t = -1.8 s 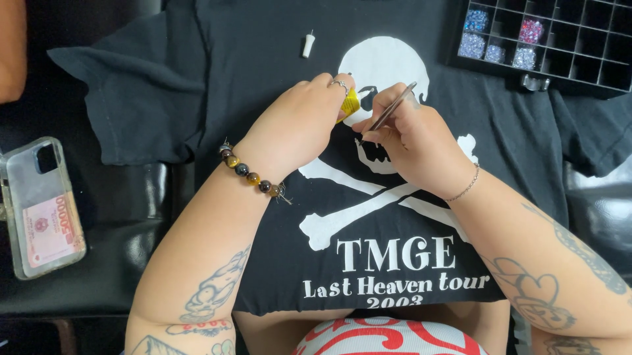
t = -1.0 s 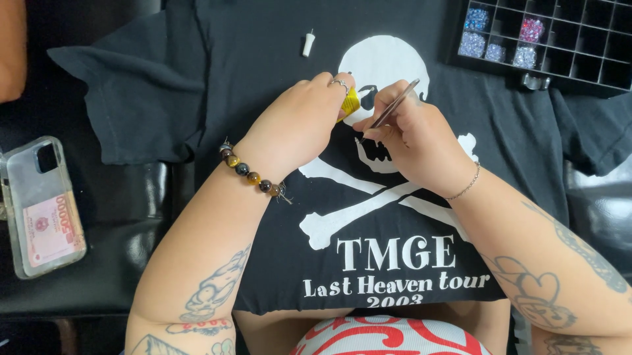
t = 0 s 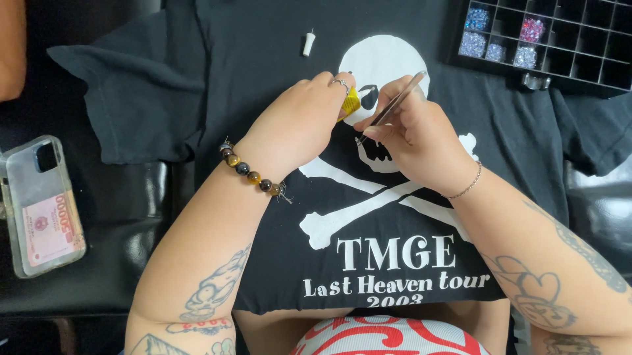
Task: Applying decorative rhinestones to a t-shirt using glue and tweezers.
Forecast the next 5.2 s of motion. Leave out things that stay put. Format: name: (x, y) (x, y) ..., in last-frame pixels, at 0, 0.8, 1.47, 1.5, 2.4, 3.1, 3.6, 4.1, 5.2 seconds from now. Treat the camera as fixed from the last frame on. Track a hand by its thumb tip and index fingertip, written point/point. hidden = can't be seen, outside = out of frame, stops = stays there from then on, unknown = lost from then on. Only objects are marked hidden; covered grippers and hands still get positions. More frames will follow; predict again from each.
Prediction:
metal tweezers: (393, 105) (392, 105) (400, 99) (402, 100) (414, 161) (410, 164) stops
left hand: (318, 112)/(346, 92) (318, 112)/(346, 93) (326, 111)/(347, 91) (328, 111)/(348, 91) (329, 111)/(346, 95) (328, 109)/(344, 98) (323, 110)/(346, 95) (329, 109)/(347, 94) (332, 111)/(347, 95)
right hand: (377, 129)/(380, 110) (372, 129)/(380, 112) (373, 122)/(392, 103) (371, 125)/(393, 103) (380, 166)/(377, 159) (379, 163)/(390, 162) stops

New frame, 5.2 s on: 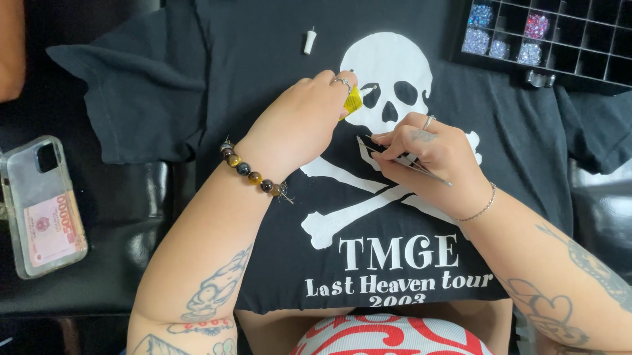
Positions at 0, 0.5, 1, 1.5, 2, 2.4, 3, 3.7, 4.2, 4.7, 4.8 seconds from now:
metal tweezers: (409, 165) (407, 164) (407, 162) (409, 163) (490, 93) (558, 76) (513, 90) (508, 95) (533, 79) (486, 48) (470, 52)
tiny rhinestone: hidden hidden hidden hidden (454, 130) (454, 130) (454, 130) (455, 132) (463, 119) (416, 77) (405, 79)
left hand: (333, 110)/(348, 94) (327, 111)/(348, 92) (326, 110)/(348, 92) (328, 109)/(349, 92) (323, 114)/(350, 91) (327, 115)/(349, 88) (339, 112)/(354, 92) (342, 111)/(355, 91) (345, 112)/(355, 93) (346, 108)/(344, 101) (349, 109)/(345, 101)
right hand: (381, 161)/(391, 163) (381, 158)/(393, 162) (381, 159)/(393, 160) (381, 158)/(391, 160) (445, 94)/(491, 73) (517, 86)/(531, 77) (481, 110)/(494, 100) (476, 115)/(487, 107) (492, 99)/(516, 85) (456, 55)/(473, 47) (443, 56)/(458, 53)

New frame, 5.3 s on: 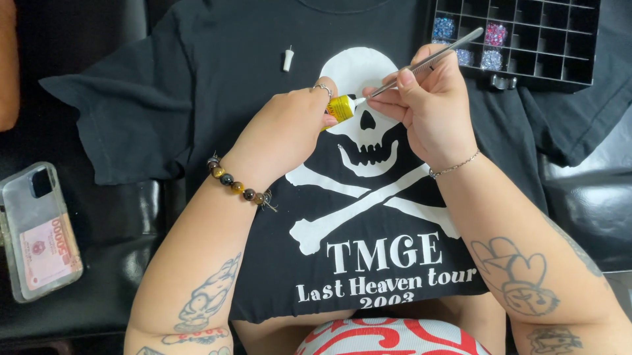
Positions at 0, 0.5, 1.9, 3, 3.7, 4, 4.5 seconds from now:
metal tweezers: (425, 63) (426, 61) (425, 63) (425, 64) (425, 64) (429, 64) (387, 96)
tiny rhinestone: (365, 99) (366, 99) (365, 102) (365, 103) (365, 103) (368, 101) (349, 138)
left hand: (326, 120)/(324, 112) (325, 123)/(324, 112) (310, 122)/(329, 108) (309, 121)/(329, 110) (307, 121)/(330, 102) (314, 124)/(326, 110) (298, 126)/(321, 101)
right hand: (398, 70)/(412, 69) (397, 71)/(413, 68) (396, 75)/(411, 68) (397, 75)/(411, 68) (398, 77)/(412, 68) (401, 73)/(416, 70) (368, 120)/(370, 112)

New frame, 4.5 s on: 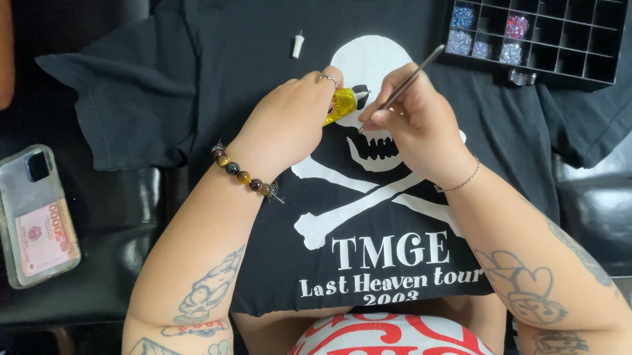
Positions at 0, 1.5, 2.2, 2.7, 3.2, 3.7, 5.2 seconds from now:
metal tweezers: (402, 88) (380, 121) (377, 120) (379, 119) (376, 120) (386, 109) (380, 111)
tiny rhinestone: (359, 131) (350, 140) stops
right hand: (380, 113)/(384, 104) (372, 128)/(363, 131) (370, 131)/(361, 131) (374, 130)/(362, 130) (370, 132)/(361, 130) (374, 124)/(370, 118) (371, 126)/(364, 125)

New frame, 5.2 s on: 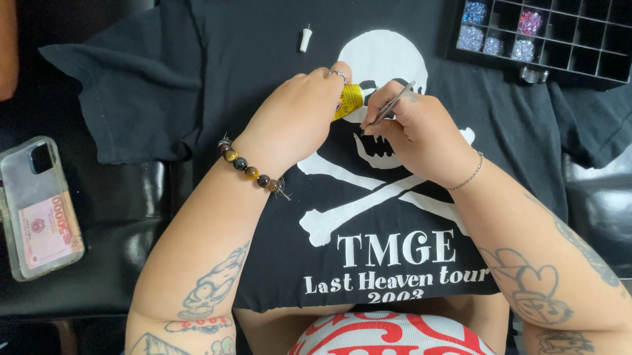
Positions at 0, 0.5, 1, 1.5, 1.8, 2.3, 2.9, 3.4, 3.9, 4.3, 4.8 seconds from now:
metal tweezers: (388, 106) (390, 106) (386, 110) (387, 109) (387, 109) (430, 72) (501, 73) (523, 63) (512, 76) (500, 89) (495, 93)
left hand: (314, 107)/(338, 87) (339, 125)/(343, 87) (337, 121)/(344, 87) (336, 120)/(344, 88) (337, 120)/(344, 89) (338, 124)/(345, 89) stops
right hand: (378, 121)/(372, 120) (377, 122)/(374, 115) (379, 127)/(370, 120) (378, 126)/(371, 121) (378, 125)/(371, 120) (399, 96)/(410, 84) (465, 101)/(466, 91) (477, 96)/(496, 75) (475, 102)/(476, 95) (465, 117)/(473, 112) (462, 119)/(465, 119)

